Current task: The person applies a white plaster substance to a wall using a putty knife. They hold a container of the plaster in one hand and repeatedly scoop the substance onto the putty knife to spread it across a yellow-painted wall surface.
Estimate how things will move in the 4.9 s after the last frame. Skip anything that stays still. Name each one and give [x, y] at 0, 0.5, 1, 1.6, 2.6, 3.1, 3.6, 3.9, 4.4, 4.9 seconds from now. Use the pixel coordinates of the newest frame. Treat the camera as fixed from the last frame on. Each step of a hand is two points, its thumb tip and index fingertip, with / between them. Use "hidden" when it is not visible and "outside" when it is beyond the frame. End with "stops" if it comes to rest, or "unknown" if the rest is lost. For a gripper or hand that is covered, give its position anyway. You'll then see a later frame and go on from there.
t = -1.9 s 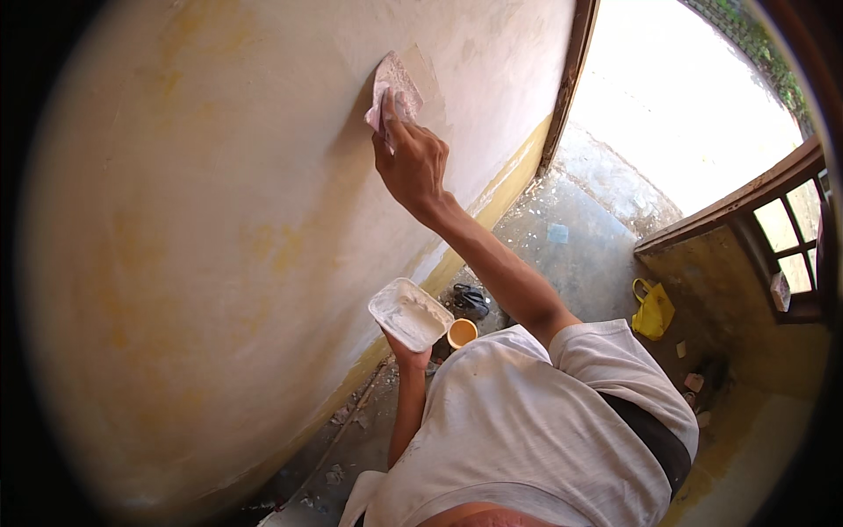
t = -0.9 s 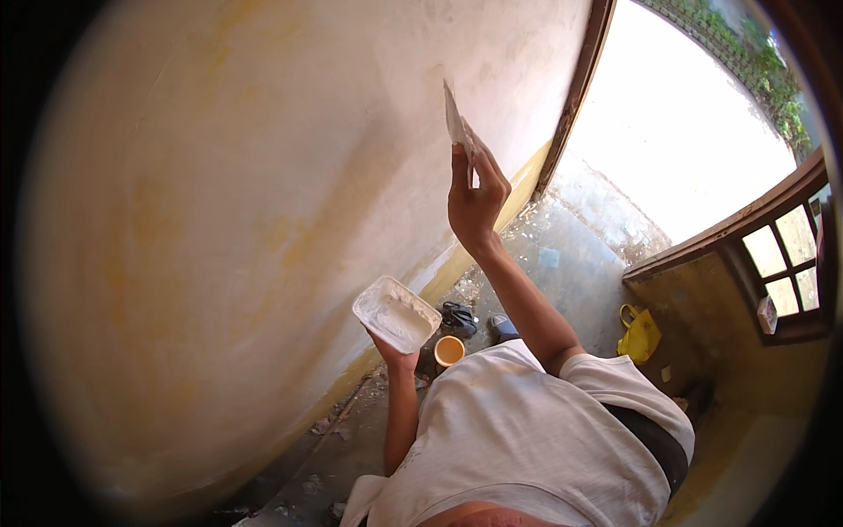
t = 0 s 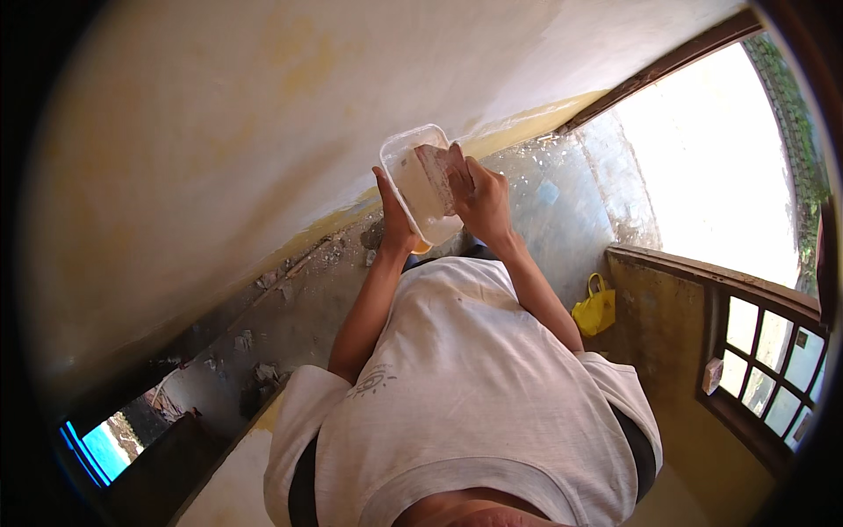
reddish putty knife: [441, 174] [441, 174] [438, 184] [444, 199] [519, 184] [558, 141] [540, 151] [540, 156] [550, 105] outside
clear plastic plaster container: [421, 184] [421, 184] [425, 179] [438, 197] [508, 188] [512, 170] [503, 162] [504, 162] [475, 160] [403, 192]
left hand: [376, 169]/[422, 152] [380, 173]/[422, 157] [384, 178]/[427, 167] [398, 182]/[440, 170] [470, 167]/[508, 162] [521, 176]/[505, 147] [502, 157]/[505, 137] [504, 156]/[514, 138] [492, 180]/[459, 132] [363, 186]/[396, 167]
right hand: [454, 173]/[460, 177] [452, 177]/[459, 181] [441, 196]/[450, 200] [456, 199]/[462, 200] [534, 178]/[523, 187] [573, 149]/[566, 153] [554, 161]/[554, 162] [565, 158]/[556, 153] [576, 126]/[565, 113] outside

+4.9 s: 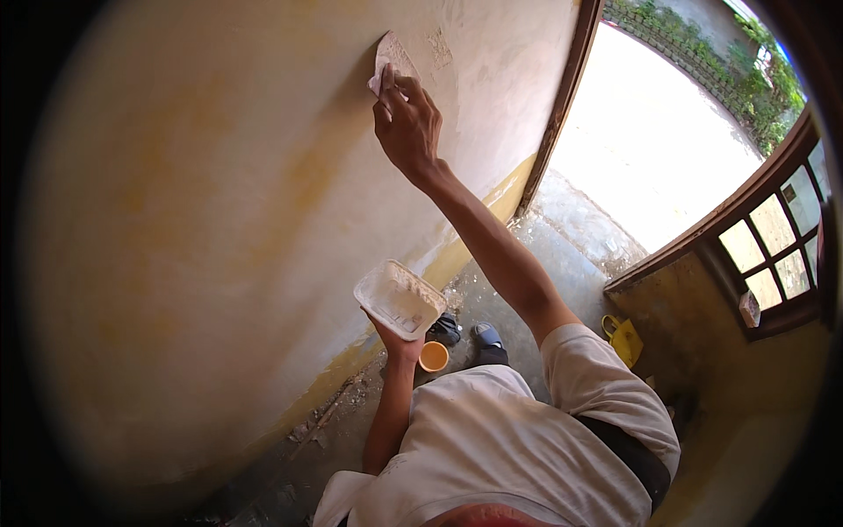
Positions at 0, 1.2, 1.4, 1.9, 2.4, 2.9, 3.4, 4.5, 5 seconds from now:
reddish putty knife: [393, 63] [380, 93] [434, 63] [415, 84] [374, 99] [412, 67] [467, 69] [370, 90] [376, 44]
clear plastic plaster container: [399, 299] [381, 313] [382, 312] [382, 312] [377, 319] [386, 318] [378, 319] stops
left hand: [365, 302]/[387, 281] [351, 313]/[369, 295] [350, 312]/[370, 293] [348, 312]/[370, 292] [344, 321]/[366, 300] [354, 318]/[373, 299] [347, 320]/[365, 301] stops
right hand: [380, 103]/[385, 67] [404, 116]/[402, 101] [439, 84]/[443, 72] [431, 106]/[432, 92] [387, 129]/[379, 111] [400, 99]/[405, 67] [477, 70]/[475, 65] [397, 115]/[391, 91] [396, 71]/[391, 53]

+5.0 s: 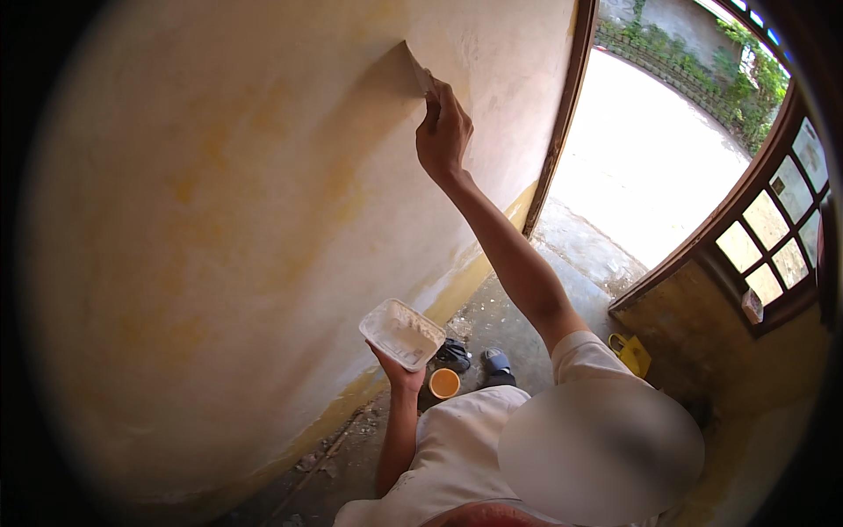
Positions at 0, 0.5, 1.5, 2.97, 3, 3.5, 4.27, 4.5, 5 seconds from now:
reddish putty knife: [416, 71] [449, 36] [408, 110] [409, 359] [408, 364] [416, 368] [479, 301] [492, 264] [488, 263]
clear plastic plaster container: [402, 333] [406, 334] [406, 336] [402, 362] [403, 363] [417, 370] [458, 319] [462, 296] [467, 281]
left hand: [368, 336]/[388, 314] [376, 335]/[394, 315] [374, 336]/[393, 317] [362, 365]/[395, 341] [363, 366]/[396, 343] [374, 366]/[413, 348] [436, 317]/[450, 298] [493, 311]/[456, 281] [490, 282]/[462, 263]
right hand: [433, 96]/[429, 79] [445, 69]/[449, 43] [425, 132]/[424, 118] [421, 359]/[429, 359] [420, 363]/[428, 363] [426, 361]/[434, 372] [495, 292]/[489, 299] [512, 260]/[506, 267] [504, 277]/[502, 270]

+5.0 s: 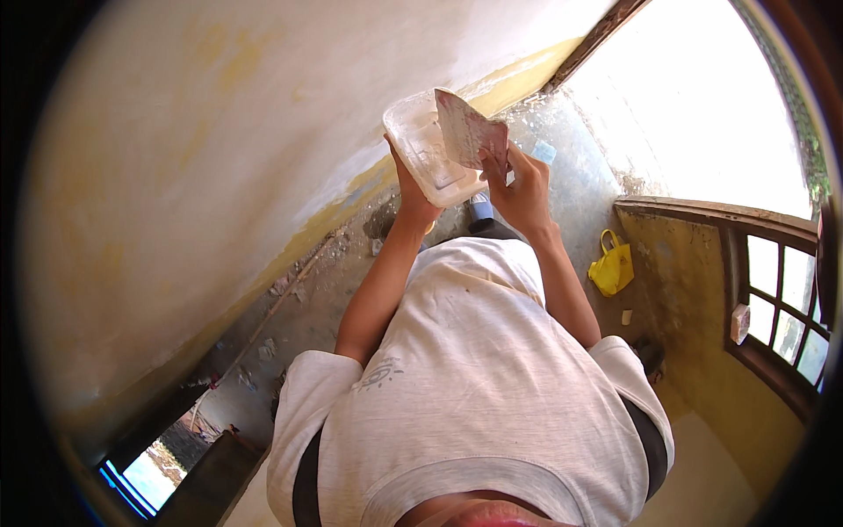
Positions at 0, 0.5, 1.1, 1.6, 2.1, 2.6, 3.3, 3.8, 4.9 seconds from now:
reddish putty knife: [469, 132] [488, 135] [470, 139] [480, 132] [509, 86] [508, 92] [512, 103] [510, 108] hidden
clear plastic plaster container: [433, 148] [466, 141] [466, 138] [474, 138] [464, 118] [462, 112] [471, 110] [469, 114] [380, 173]
left hand: [461, 161]/[436, 118] [424, 118]/[477, 113] [425, 117]/[474, 113] [428, 112]/[475, 108] [444, 114]/[460, 96] [418, 107]/[460, 85] [448, 107]/[473, 82] [462, 116]/[474, 85] [329, 185]/[365, 145]
right hand: [486, 158]/[486, 145] [503, 148]/[508, 143] [483, 143]/[488, 146] [500, 124]/[486, 129] [525, 107]/[526, 99] [527, 111]/[526, 106] [535, 108]/[533, 97] [537, 118]/[523, 114] unknown

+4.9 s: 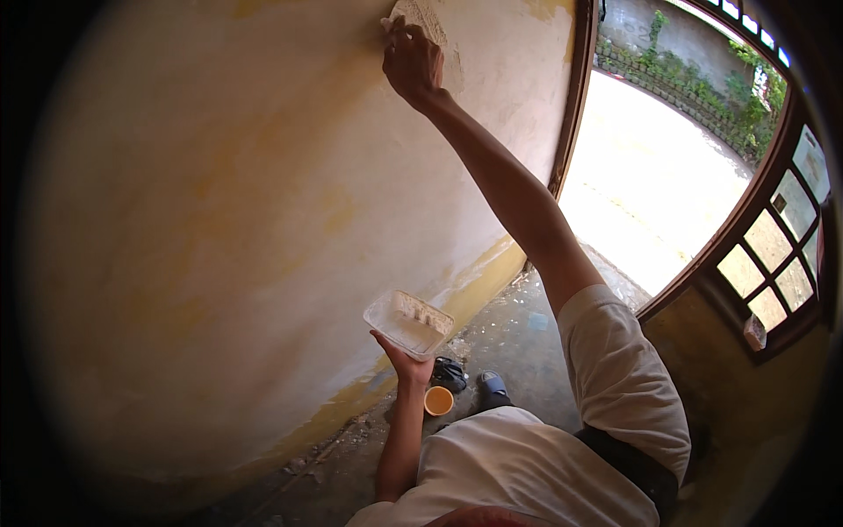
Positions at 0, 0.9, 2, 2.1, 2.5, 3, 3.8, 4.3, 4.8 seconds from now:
reddish putty knife: [407, 18] [448, 140] [439, 23] [414, 36] [438, 53] [420, 34] [450, 128] [500, 105] [414, 155]
clear plastic plaster container: [408, 324] [405, 308] [399, 335] [401, 333] [400, 336] [393, 345] [393, 345] [403, 342] [400, 344]
left hand: [372, 330]/[395, 306] [368, 311]/[393, 290] [365, 339]/[386, 319] [365, 338]/[388, 317] [366, 339]/[389, 319] [359, 351]/[381, 329] [361, 347]/[383, 327] [370, 341]/[395, 325] [368, 344]/[390, 328]
right hand: [392, 45]/[398, 19] [468, 133]/[465, 136] [447, 37]/[449, 28] [406, 63]/[409, 41] [449, 65]/[451, 54] [438, 44]/[435, 35] [464, 105]/[463, 112] [508, 102]/[508, 106] [426, 174]/[424, 163]

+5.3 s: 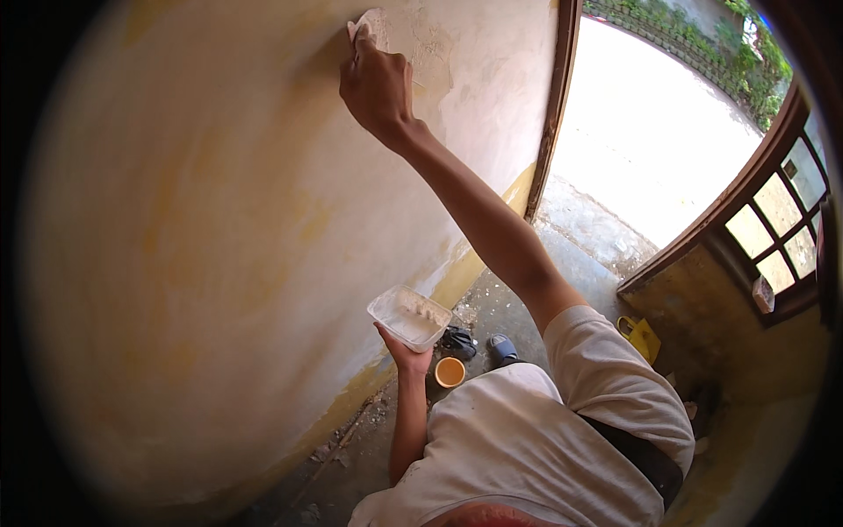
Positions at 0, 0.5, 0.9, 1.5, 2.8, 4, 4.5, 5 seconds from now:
reddish putty knife: [367, 28] [471, 111] [443, 57] [461, 60] [450, 43] [428, 100] [373, 124] [466, 35]
clear plastic plaster container: [408, 318] [413, 302] [411, 305] [414, 303] [420, 303] [414, 309] [410, 312] [407, 315]
left hand: [375, 320]/[396, 300] [381, 303]/[401, 284] [380, 307]/[400, 286] [381, 306]/[402, 287] [387, 305]/[410, 286] [382, 312]/[402, 294] unknown
right hand: [352, 65]/[363, 38] [488, 111]/[481, 107] [447, 66]/[443, 64] [464, 67]/[474, 50] [446, 65]/[450, 50] [449, 124]/[442, 105] [398, 150]/[391, 124] [472, 48]/[471, 21]

